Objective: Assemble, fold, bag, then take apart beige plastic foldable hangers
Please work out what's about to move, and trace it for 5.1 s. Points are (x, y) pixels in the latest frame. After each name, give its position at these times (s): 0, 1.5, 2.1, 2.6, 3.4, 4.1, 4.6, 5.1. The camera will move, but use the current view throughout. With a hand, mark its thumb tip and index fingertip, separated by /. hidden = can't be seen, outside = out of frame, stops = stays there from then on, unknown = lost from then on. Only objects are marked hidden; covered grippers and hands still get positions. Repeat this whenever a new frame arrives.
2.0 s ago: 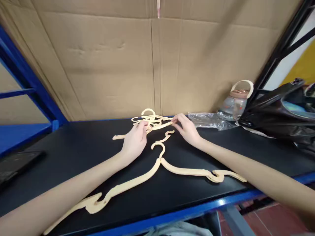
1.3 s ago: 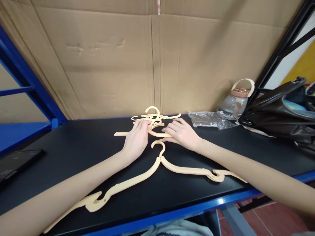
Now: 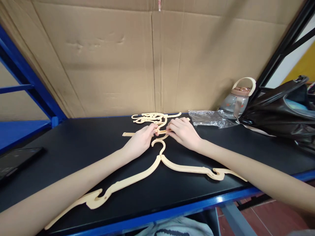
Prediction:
beige foldable hanger: (158, 130) (161, 132) (159, 125) (161, 120) (171, 115) (179, 112) (189, 122) (195, 115)
left hand: (154, 132)/(159, 133) (157, 134)/(158, 140) (157, 131)/(161, 128) (156, 131)/(159, 122) (147, 124)/(150, 121) (150, 125)/(153, 122) (158, 132)/(159, 129) (143, 125)/(146, 128)
right hand: (166, 131)/(169, 132) (171, 130)/(170, 134) (167, 130)/(171, 131) (167, 129)/(171, 130) (175, 121)/(177, 115) (174, 123)/(175, 106) (168, 131)/(158, 128) (177, 123)/(172, 121)

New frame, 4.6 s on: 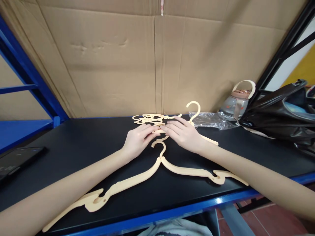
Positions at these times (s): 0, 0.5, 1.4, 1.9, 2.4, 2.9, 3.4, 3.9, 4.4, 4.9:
beige foldable hanger: (190, 123) (196, 117) (197, 119) (193, 121) (193, 122) (189, 124) (194, 124) (192, 126) stops
notched beige hanger end piece: (165, 138) (165, 138) (165, 138) (157, 128) (163, 131) (157, 134) (154, 131) (156, 134) (153, 137) (153, 135)
left hand: (159, 132)/(160, 129) (144, 126)/(147, 128) (150, 130)/(151, 130) (153, 127)/(154, 125) (160, 135)/(162, 126) (158, 135)/(156, 137) (158, 133)/(156, 134) (159, 136)/(163, 133) (160, 140)/(162, 138) (156, 136)/(159, 135)
right hand: (169, 132)/(159, 129) (178, 124)/(173, 122) (174, 125)/(172, 122) (172, 128)/(176, 129) (169, 133)/(176, 138) (162, 145)/(164, 134) (169, 131)/(169, 132) (169, 134)/(169, 136) (167, 137)/(169, 139) (167, 134)/(169, 138)

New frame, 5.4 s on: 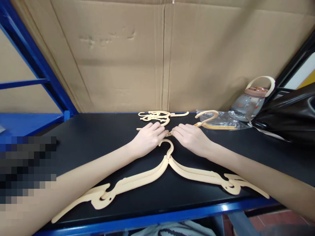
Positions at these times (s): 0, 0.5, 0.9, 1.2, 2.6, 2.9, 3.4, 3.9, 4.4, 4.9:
beige foldable hanger: (199, 125) (203, 126) (203, 125) (203, 127) (174, 100) (183, 93) (185, 93) (182, 92) (149, 119) (145, 126)
notched beige hanger end piece: (158, 132) (158, 130) (159, 130) (160, 130) (133, 109) (137, 88) (138, 78) (134, 77) (82, 150) (87, 149)
left hand: (165, 134)/(166, 133) (164, 133)/(169, 128) (158, 130)/(172, 126) (161, 129)/(171, 125) (138, 114)/(135, 105) (131, 114)/(119, 106) (150, 127)/(150, 128) (148, 125)/(150, 121) (163, 138)/(172, 127) (161, 133)/(164, 130)
right hand: (175, 132)/(175, 135) (174, 132)/(174, 134) (174, 131)/(173, 132) (174, 132)/(174, 133) (188, 116)/(189, 117) (192, 112)/(193, 114) (192, 116)/(190, 115) (186, 119)/(185, 115) (173, 139)/(170, 131) (172, 139)/(172, 128)

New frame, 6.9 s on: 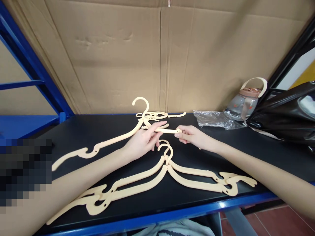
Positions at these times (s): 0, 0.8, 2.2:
beige foldable hanger: (143, 121) (144, 130) (141, 130)
notched beige hanger end piece: (81, 153) (95, 149) (100, 131)
left hand: (162, 134)/(167, 125) (169, 136)/(171, 136) (166, 136)/(165, 138)

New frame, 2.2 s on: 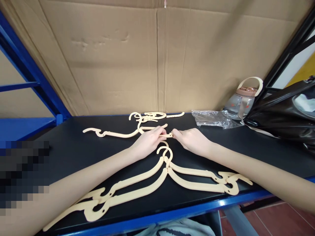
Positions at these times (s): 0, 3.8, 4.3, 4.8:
beige foldable hanger: (139, 130) (165, 170) (163, 153) (165, 154)
beige foldable hanger: (167, 170) (165, 175) (164, 158) (164, 157)
notched beige hanger end piece: (97, 132) (83, 222) (89, 190) (107, 188)
notched beige hanger end piece: (173, 134) (236, 198) (228, 173) (224, 172)
right hand: (175, 137)/(176, 137) (237, 201)/(229, 184) (231, 179)/(224, 167) (214, 179)/(209, 158)

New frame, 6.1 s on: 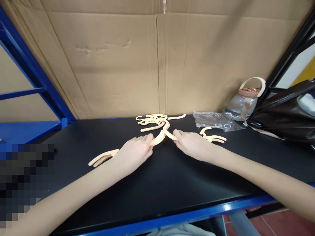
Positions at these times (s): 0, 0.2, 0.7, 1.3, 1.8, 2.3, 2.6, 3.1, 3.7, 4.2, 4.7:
beige foldable hanger: (164, 131) (163, 118) (161, 112) (162, 110) (159, 116) (157, 119) stops
beige foldable hanger: (164, 134) (163, 120) (161, 114) (162, 112) (159, 118) (157, 122) stops
beige foldable hanger: (164, 130) (163, 116) (161, 111) (162, 109) (159, 115) (157, 118) stops
clear plastic bag: (217, 121) (217, 121) (217, 121) (217, 121) (217, 121) (225, 129) (213, 120) (219, 121) stops
left hand: (147, 145)/(148, 148) (148, 129)/(149, 128) (151, 121)/(148, 121) (150, 120)/(148, 123) (149, 123)/(148, 123) (149, 125)/(147, 126) (148, 122)/(146, 125) (148, 124)/(146, 126) (148, 123)/(146, 125) (149, 123)/(147, 124) (148, 122)/(150, 122)
right hand: (176, 140)/(177, 141) (172, 125)/(173, 125) (167, 119)/(168, 118) (170, 119)/(172, 118) (166, 123)/(169, 117) (213, 138)/(208, 131) (215, 125)/(207, 124) (179, 127)/(179, 120) (179, 124)/(181, 125) stops

